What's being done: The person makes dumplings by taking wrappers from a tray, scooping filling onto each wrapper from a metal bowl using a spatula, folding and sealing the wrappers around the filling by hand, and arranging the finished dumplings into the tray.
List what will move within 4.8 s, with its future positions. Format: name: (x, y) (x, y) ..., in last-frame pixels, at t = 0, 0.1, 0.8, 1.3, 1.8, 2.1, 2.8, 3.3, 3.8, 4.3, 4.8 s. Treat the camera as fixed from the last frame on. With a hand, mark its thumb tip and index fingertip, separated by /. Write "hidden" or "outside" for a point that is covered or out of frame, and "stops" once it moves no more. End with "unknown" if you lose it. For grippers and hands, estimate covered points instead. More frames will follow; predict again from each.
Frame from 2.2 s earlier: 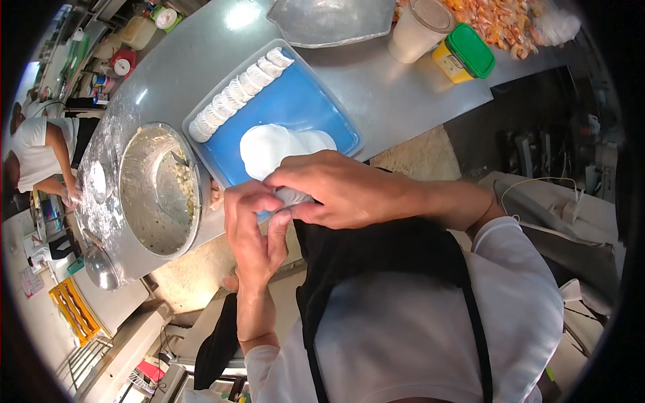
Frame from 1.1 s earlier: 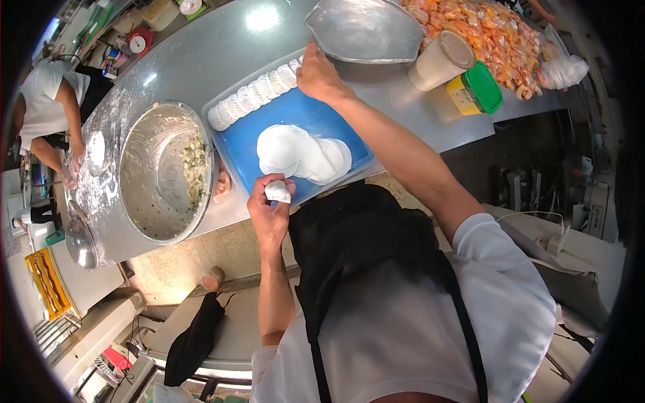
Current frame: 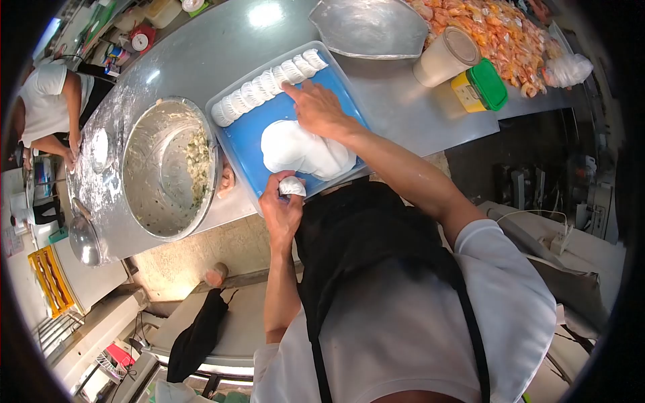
right hand: (299, 106)/(286, 85) (299, 106)/(285, 85) (297, 108)/(275, 89) (297, 108)/(276, 90) (297, 64)/(312, 39) (299, 63)/(317, 47) (294, 64)/(310, 47) (303, 74)/(303, 59) (302, 91)/(294, 86) (299, 81)/(284, 67) (278, 94)/(262, 79)

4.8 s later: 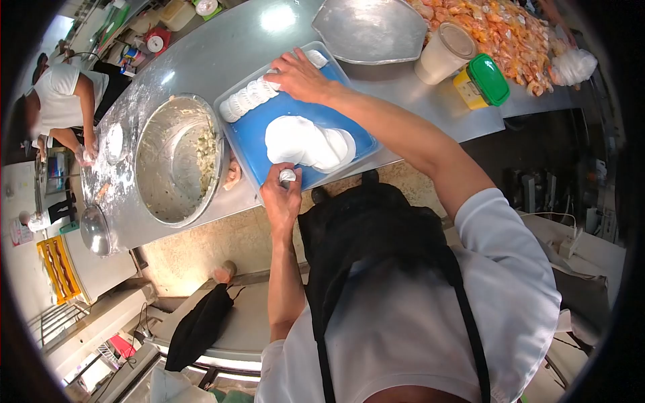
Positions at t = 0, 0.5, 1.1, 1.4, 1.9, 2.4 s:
white pleated dumpling: (287, 175) (251, 129) (245, 121) (233, 123) (234, 130) (233, 129)
left hand: (299, 169)/(292, 168) (257, 130)/(247, 124) (241, 137)/(240, 128) (250, 166)/(248, 160) (246, 185)/(242, 180) (243, 166)/(245, 166)
right hand: (282, 91)/(267, 78) (278, 111)/(273, 107) (250, 133)/(259, 126) (238, 130)/(246, 128) (244, 131)/(252, 121) (358, 94)/(360, 93)

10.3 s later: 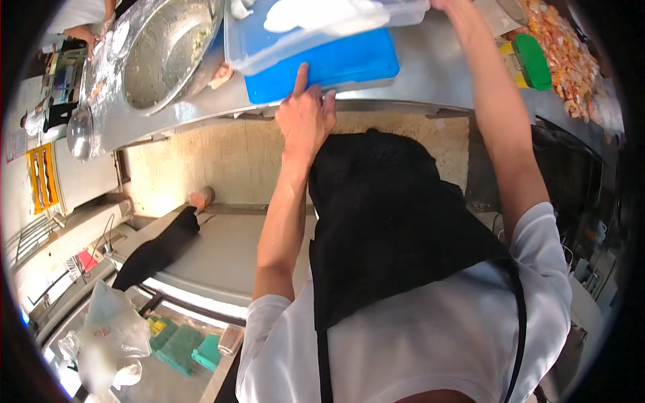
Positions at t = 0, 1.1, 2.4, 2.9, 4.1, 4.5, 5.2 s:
white pleated dumpling: (240, 8) (240, 8) (240, 8) (240, 8) (236, 10) outside outside
left hand: (330, 95)/(317, 103) (301, 11)/(294, 13) (313, 1)/outside outside (237, 59)/(235, 67) (244, 8)/(244, 14) outside
right hand: outside outside outside outside (232, 25)/(250, 26) (252, 2)/(262, 7) outside

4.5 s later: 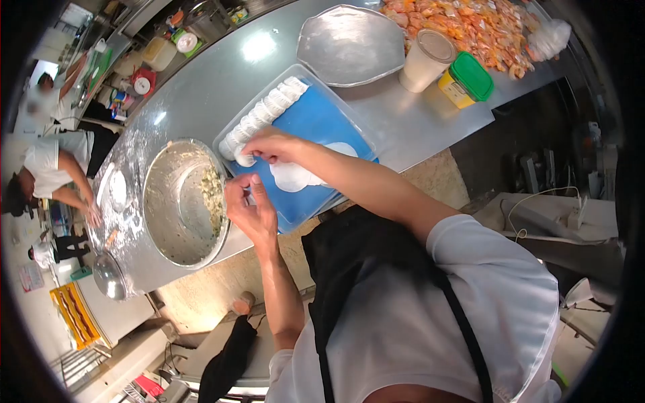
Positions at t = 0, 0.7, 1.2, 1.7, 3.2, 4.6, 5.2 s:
white pleated dumpling: (244, 155) (300, 71) (296, 73) (297, 77) hidden hidden hidden
clear plastic tray: (295, 145) (295, 145) (295, 145) (295, 145) (295, 145) (390, 169) (417, 183)
row of white dumplings: (262, 116) (256, 118) (255, 119) (257, 117) (398, 132) stops
left hand: (254, 176)/(253, 178) (297, 97)/(299, 81) (294, 98)/(297, 84) (300, 93)/(286, 67) (305, 174)/(305, 160) (340, 219)/(337, 209) (368, 217)/(359, 205)
right hand: (244, 151)/(254, 153) (298, 75)/(304, 72) (300, 80)/(304, 73) (311, 84)/(310, 83) (350, 150)/(346, 145) (454, 168)/(446, 153) (468, 196)/(463, 180)

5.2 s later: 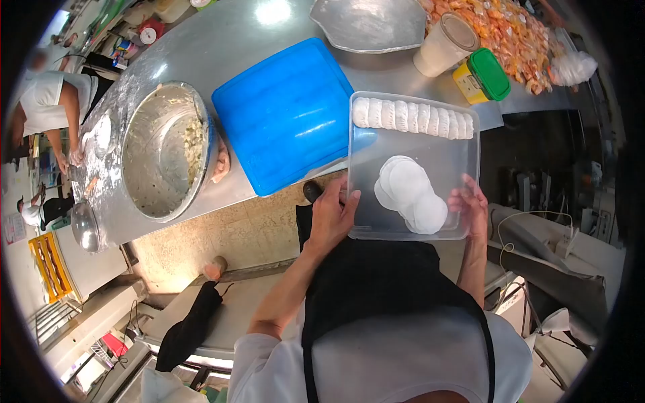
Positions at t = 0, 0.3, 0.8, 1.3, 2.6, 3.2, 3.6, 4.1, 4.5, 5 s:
clear plastic tray: (414, 167) (412, 165) (403, 153) (398, 148) (391, 144) (390, 144) (389, 141) (389, 140) stops
left hand: (357, 193)/(349, 178) (354, 189)/(347, 174) (343, 181)/(338, 171) (275, 104)/(266, 112) (275, 98)/(265, 109) (297, 88)/(285, 100) (309, 84)/(296, 95) (315, 78)/(309, 81) (317, 90)/(309, 94) (247, 113)/(241, 124)
right hand: (466, 193)/(463, 176) (464, 188)/(462, 173) (460, 177)/(458, 161) (455, 167)/(453, 151) (450, 160)/(448, 146) (450, 162)/(446, 145) (449, 161)/(446, 143) (449, 159)/(445, 143) stops

